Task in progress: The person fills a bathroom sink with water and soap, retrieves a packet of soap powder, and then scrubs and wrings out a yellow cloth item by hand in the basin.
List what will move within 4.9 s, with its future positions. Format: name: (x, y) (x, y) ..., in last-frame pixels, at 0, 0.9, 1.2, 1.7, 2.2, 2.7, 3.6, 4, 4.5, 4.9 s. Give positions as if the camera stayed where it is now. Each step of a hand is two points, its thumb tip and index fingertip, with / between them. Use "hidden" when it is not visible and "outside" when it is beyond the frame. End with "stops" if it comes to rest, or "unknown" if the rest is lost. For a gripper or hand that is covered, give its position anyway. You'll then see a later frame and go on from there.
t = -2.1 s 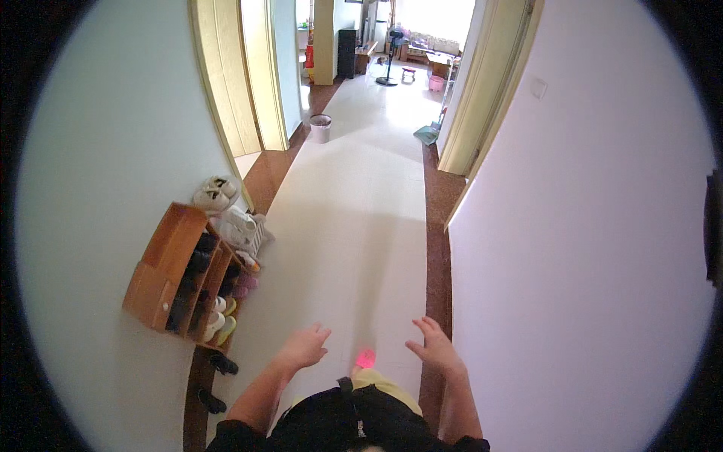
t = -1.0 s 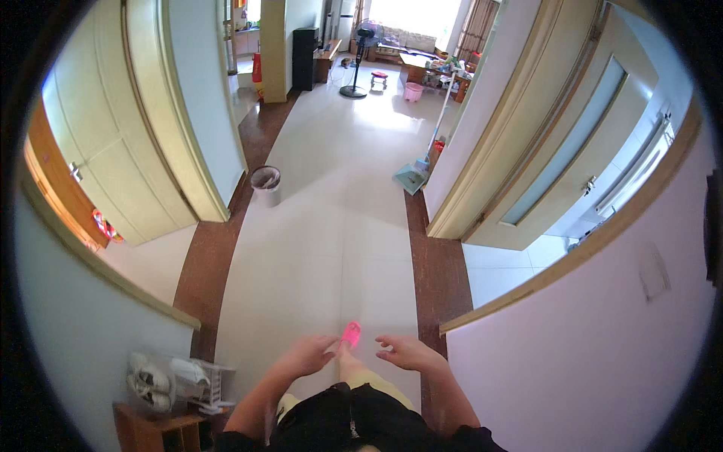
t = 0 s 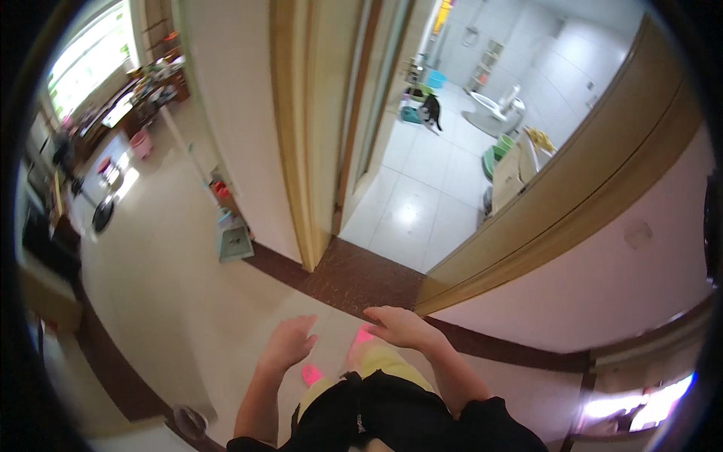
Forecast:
left hand: (317, 339)/(315, 319) (412, 181)/(415, 176) (440, 151)/(446, 147) (485, 146)/(490, 148) (528, 161)/(531, 165) (531, 168)/(534, 172) stops
right hand: (371, 329)/(368, 314) (447, 194)/(447, 192) (468, 153)/(470, 152) (507, 155)/(508, 158) (540, 188)/(541, 190) (529, 176)/(532, 176) (529, 201)/(534, 206) stops

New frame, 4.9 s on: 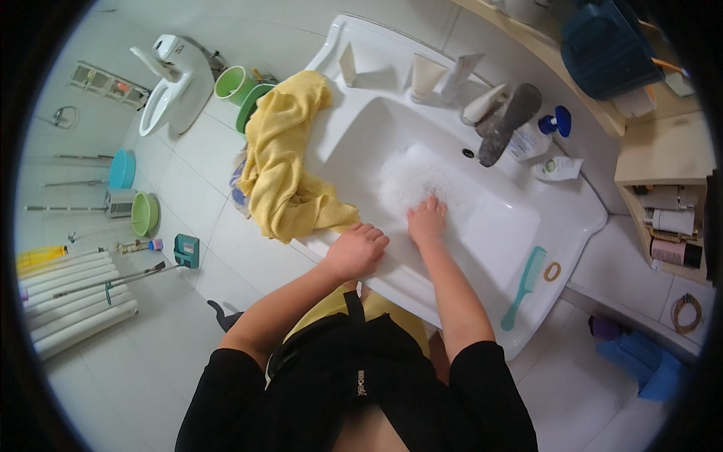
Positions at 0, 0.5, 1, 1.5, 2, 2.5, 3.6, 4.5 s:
left hand: (378, 251)/(378, 246) (378, 251)/(381, 244) (383, 252)/(383, 246) (384, 250)/(384, 245) (382, 249)/(382, 244) (378, 247)/(379, 241) (381, 224)/(381, 220) (403, 259)/(417, 252)
right hand: (409, 211)/(423, 203) (489, 168)/(480, 161) (489, 157)/(480, 158) (466, 179)/(464, 177) (465, 171)/(457, 170) (485, 192)/(462, 182) (468, 252)/(473, 239) (480, 340)/(487, 329)

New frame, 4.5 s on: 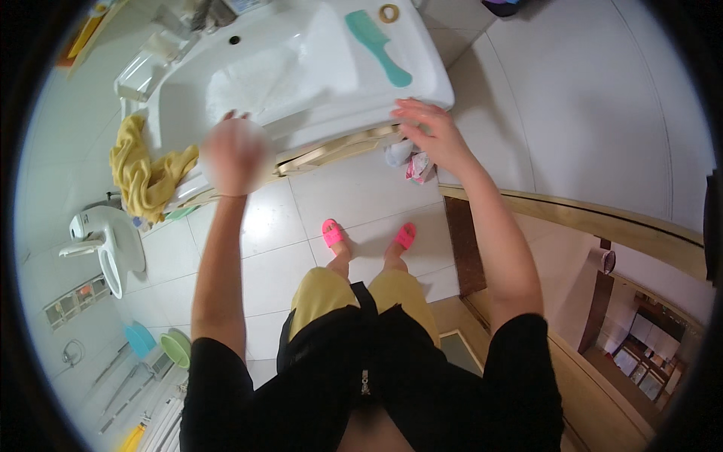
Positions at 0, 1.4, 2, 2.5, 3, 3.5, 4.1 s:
pink and white soap powder packet: (419, 167) (465, 197) (377, 140) (301, 79) (304, 76) (307, 67) (310, 57)
left hand: (253, 136)/(250, 117) (400, 151)/(391, 114) (365, 169)/(364, 128) (330, 111)/(327, 88) (324, 102)/(326, 82) (323, 102)/(327, 84) (323, 94)/(328, 77)
right hand: (410, 125)/(404, 110) (484, 216)/(485, 210) (415, 86)/(420, 74) (304, 9)/(314, 5) (319, 8)/(328, 6) (330, 4)/(339, 2) outside

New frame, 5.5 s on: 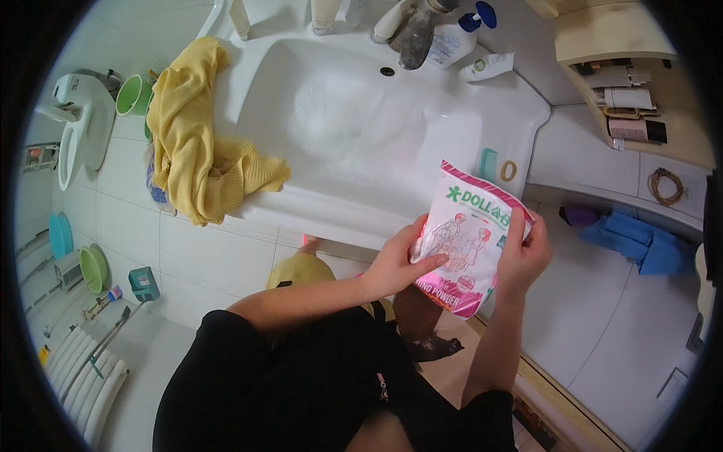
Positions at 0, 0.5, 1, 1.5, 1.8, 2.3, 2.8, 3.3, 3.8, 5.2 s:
pink and white soap powder packet: (467, 238) (463, 243) (469, 266) (455, 304) (422, 293) (407, 241) stops
left hand: (446, 256)/(442, 217) (446, 262)/(439, 224) (440, 282)/(446, 232) (425, 308)/(456, 289) (400, 290)/(419, 271) (375, 275)/(381, 264) (401, 281)/(409, 275) (345, 198)/(354, 186) (324, 190)/(323, 181) (310, 188)/(310, 181)
right hand: (519, 209)/(520, 209) (515, 219)/(518, 217) (517, 278)/(518, 271) (467, 323)/(466, 318) (428, 304)/(426, 303) (405, 252)/(411, 244) (396, 270)/(394, 264) (417, 191)/(415, 176) (397, 160)/(400, 143) (360, 138)/(354, 122)

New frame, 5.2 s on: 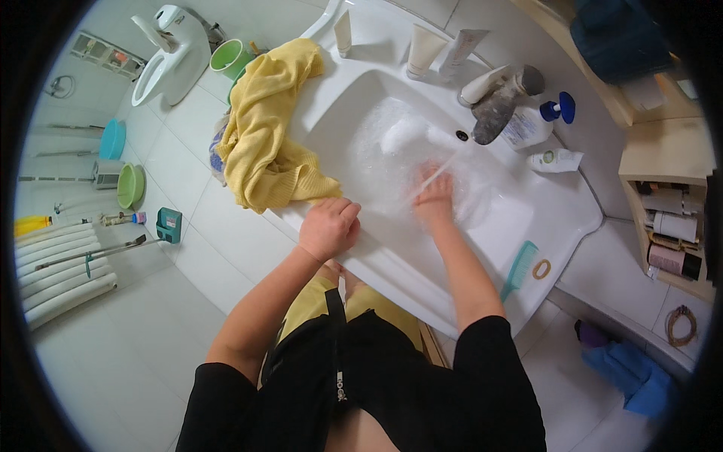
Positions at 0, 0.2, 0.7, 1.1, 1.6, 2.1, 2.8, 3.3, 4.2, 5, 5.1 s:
yellow knit sweater: (269, 130) (269, 130) (269, 130) (269, 130) (269, 130) (269, 130) (272, 136) (313, 159) (279, 179) (304, 183) (316, 193)
left hand: (351, 219)/(354, 213) (351, 217)/(357, 208) (349, 214)/(355, 206) (355, 214)/(357, 210) (352, 213)/(356, 207) (357, 217)/(359, 212) (255, 74)/(257, 63) (260, 184)/(268, 165) (232, 181)/(234, 166) (247, 139)/(289, 136) (256, 146)/(292, 126)
right hand: (415, 191)/(415, 174) (434, 215)/(436, 199) (437, 235)/(433, 218) (432, 258)/(427, 243) (434, 205)/(434, 203) (412, 214)/(408, 199) (396, 220)/(395, 211) (384, 148)/(361, 135) (330, 186)/(347, 163) (380, 188)/(369, 184) (446, 212)/(432, 204)

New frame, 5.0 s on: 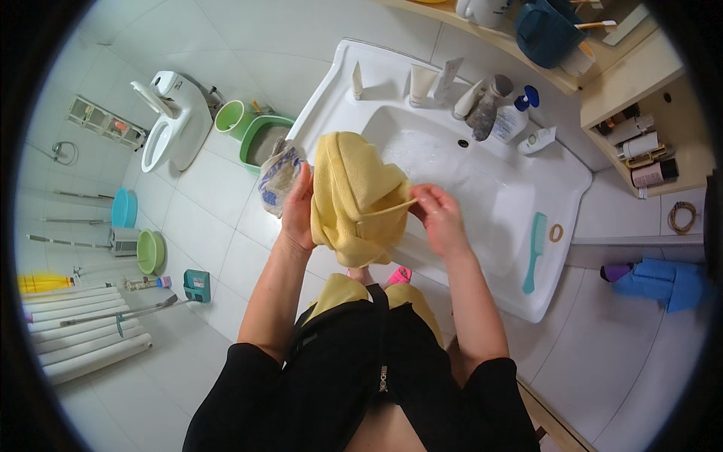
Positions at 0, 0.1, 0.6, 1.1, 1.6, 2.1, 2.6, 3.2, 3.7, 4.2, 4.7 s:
yellow knit sweater: (357, 199) (372, 201) (424, 191) (428, 193) (428, 205) (423, 191) (448, 191) (482, 196) (425, 182) (421, 193) (464, 190)
left hand: (306, 167)/(340, 162) (320, 170)/(340, 154) (393, 182)/(391, 158) (432, 194)/(431, 172) (484, 116)/(507, 94) (395, 177)/(393, 150) (401, 214)/(397, 178) (390, 152)/(405, 155) (396, 157)/(384, 136) (409, 175)/(414, 165) (419, 181)/(415, 178)
right hand: (418, 191)/(408, 190) (471, 194)/(460, 191) (485, 221)/(502, 206) (432, 226)/(445, 200) (443, 223)/(447, 203) (451, 216)/(451, 202) (492, 180)/(486, 183) (568, 183)/(553, 174) (451, 220)/(465, 191) (442, 228)/(447, 206) (491, 197)/(491, 164)

